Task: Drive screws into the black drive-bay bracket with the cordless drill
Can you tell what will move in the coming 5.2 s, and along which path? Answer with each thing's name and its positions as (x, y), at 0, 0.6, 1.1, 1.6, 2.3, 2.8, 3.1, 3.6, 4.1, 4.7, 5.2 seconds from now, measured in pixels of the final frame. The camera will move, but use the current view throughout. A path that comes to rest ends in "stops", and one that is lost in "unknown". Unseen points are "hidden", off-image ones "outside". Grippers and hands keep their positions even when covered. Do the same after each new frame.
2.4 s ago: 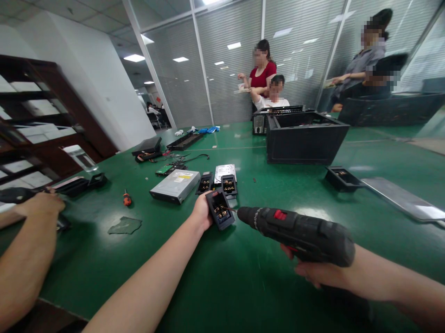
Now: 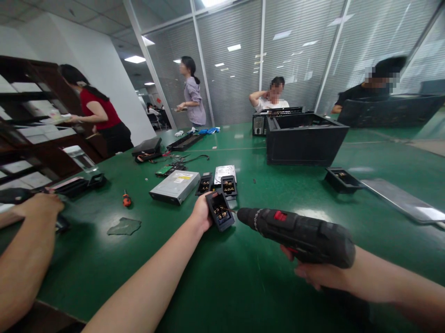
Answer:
black and red cordless drill: (302, 235) (302, 234) (301, 233) (300, 234) (302, 236) (300, 233) (299, 232) (300, 225) (300, 236) stops

